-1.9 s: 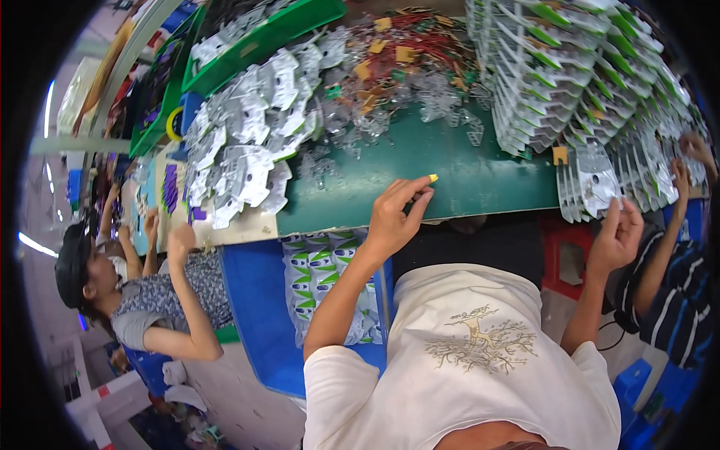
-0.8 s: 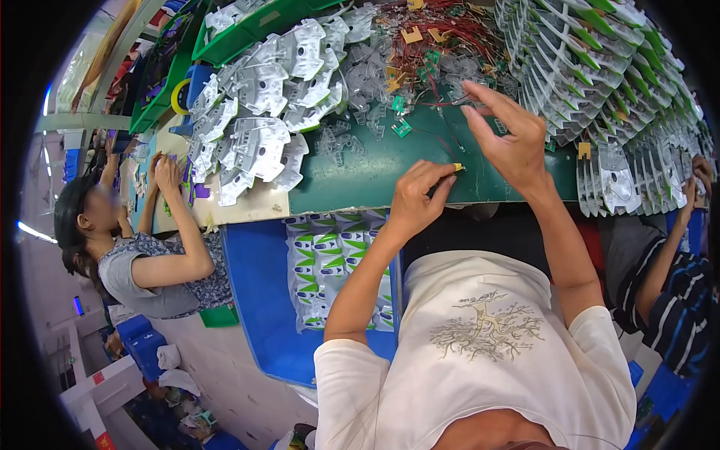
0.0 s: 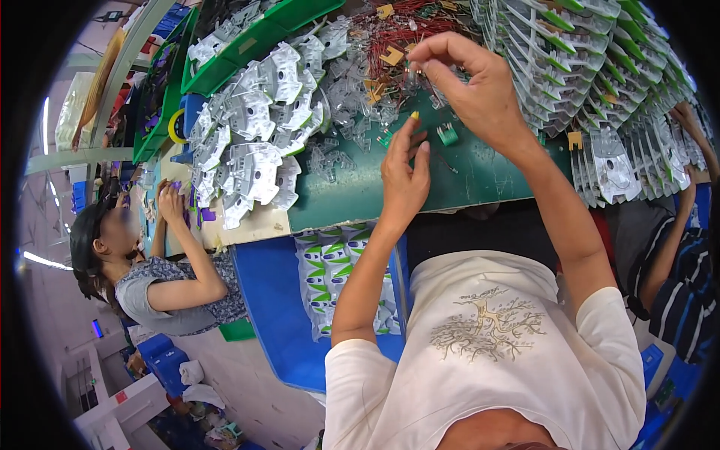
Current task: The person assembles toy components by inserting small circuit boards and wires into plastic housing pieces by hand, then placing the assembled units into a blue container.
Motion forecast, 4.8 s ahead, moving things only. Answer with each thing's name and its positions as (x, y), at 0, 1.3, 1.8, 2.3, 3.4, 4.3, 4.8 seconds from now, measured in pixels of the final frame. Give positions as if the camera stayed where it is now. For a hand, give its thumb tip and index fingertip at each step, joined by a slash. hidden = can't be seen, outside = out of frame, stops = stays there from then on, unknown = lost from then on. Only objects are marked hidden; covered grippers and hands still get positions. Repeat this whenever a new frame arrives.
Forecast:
white plastic housing: hidden hidden hidden (296, 58) (408, 207) (423, 213) (426, 215)
green circuit board with wires: (414, 72) (440, 148) (430, 167) (456, 172) hidden hidden hidden
left hand: (427, 147)/(415, 120) (434, 154)/(422, 139) (422, 166)/(428, 149) (299, 63)/(276, 56) (379, 164)/(365, 155) (383, 209)/(383, 192) (414, 216)/(417, 199)
right hand: (425, 61)/(413, 52) (444, 153)/(441, 145) (434, 170)/(430, 168) (455, 176)/(457, 170) (435, 201)/(425, 197) (448, 203)/(434, 199) (439, 198)/(436, 193)

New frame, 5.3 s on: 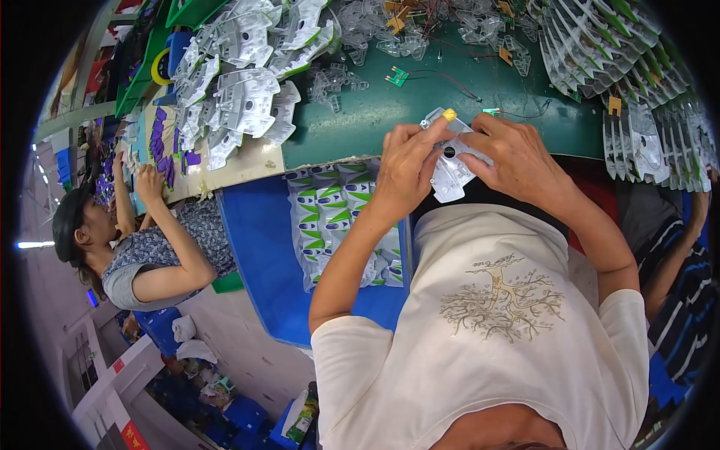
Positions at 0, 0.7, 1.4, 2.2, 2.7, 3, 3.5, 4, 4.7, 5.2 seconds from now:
white plastic housing: (450, 155) (452, 155) (578, 159) (654, 139) stops
white plastic housing: hidden hidden hidden hidden hidden hidden hidden hidden (336, 120) (421, 140)
green circuit board with wires: hidden (448, 170) (567, 183) (649, 150) hidden hidden hidden hidden hidden hidden
green circuit board with wires: (491, 111) (491, 111) (491, 111) (491, 111) (500, 115) (494, 133) (491, 135) (464, 149) (511, 127) (480, 98)
left hand: (437, 152)/(443, 115) (434, 150)/(439, 108) (429, 129)/(430, 105) (479, 158)/(484, 146) (456, 134)/(452, 107) (469, 130)/(471, 116) (486, 141)/(479, 123) (449, 149)/(447, 120) (342, 159)/(336, 142) (433, 175)/(427, 155)
right hand: (469, 156)/(473, 145) (472, 183)/(460, 173) (610, 188)/(615, 181) (536, 127)/(536, 113) (519, 128)/(513, 140) (508, 152)/(509, 156) (499, 140)/(501, 135) (475, 147)/(472, 142) (508, 131)/(509, 129) (438, 137)/(437, 130)

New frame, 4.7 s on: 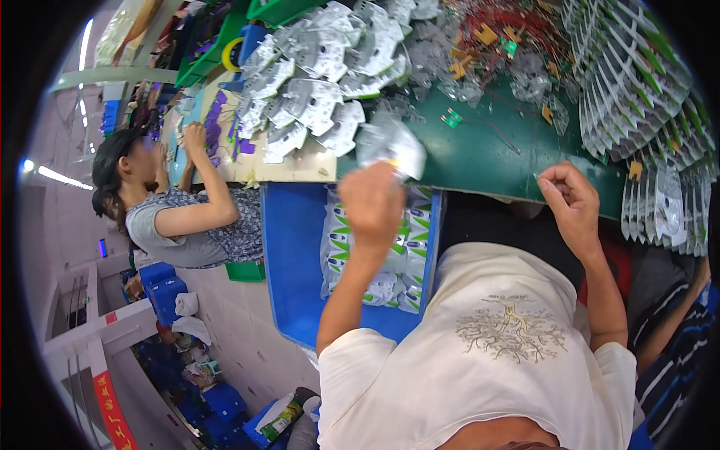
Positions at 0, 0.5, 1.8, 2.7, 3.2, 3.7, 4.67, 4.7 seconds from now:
white plastic housing: (390, 146) (461, 179) (471, 188) (472, 188) (471, 187) (474, 188) (675, 203) (675, 203)
green circuit board with wires: (540, 179) (518, 149) hidden hidden (478, 180) (463, 200) (661, 215) (661, 215)
left hand: (389, 182)/(388, 165) (466, 211)/(464, 193) (446, 189)/(458, 175) (459, 181)/(462, 145) (460, 183)/(475, 147) (460, 176)/(473, 148) (493, 187)/(498, 169) (490, 186)/(495, 169)
right hand: (537, 182)/(538, 181) (476, 178)/(476, 172) (487, 182)/(479, 176) (484, 194)/(488, 177) (495, 195)/(484, 186) (523, 192)/(523, 178) (686, 238)/(690, 238) (686, 237)/(691, 236)

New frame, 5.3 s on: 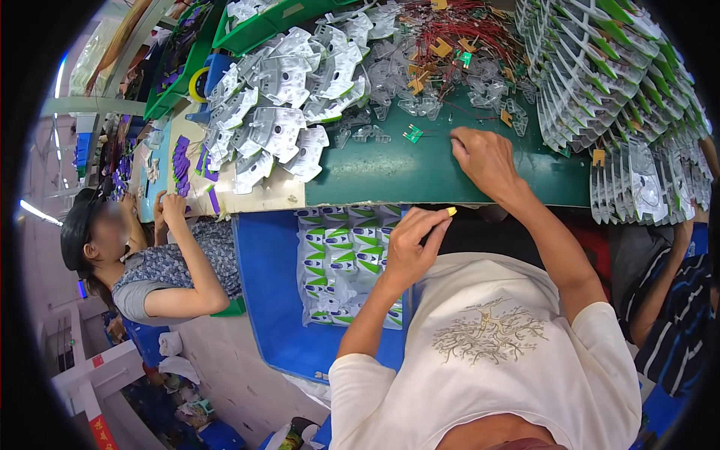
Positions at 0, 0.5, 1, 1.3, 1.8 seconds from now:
green circuit board with wires: (413, 133) (475, 213) (468, 192) (464, 187) (448, 194)
left hand: (443, 224)/(445, 212) (444, 183)/(448, 161) (457, 186)/(452, 174) (455, 187)/(448, 171) (442, 197)/(444, 179)
right hand: (458, 146)/(457, 137) (487, 186)/(478, 202) (469, 193)/(468, 185) (467, 189)/(467, 184) (456, 199)/(450, 193)

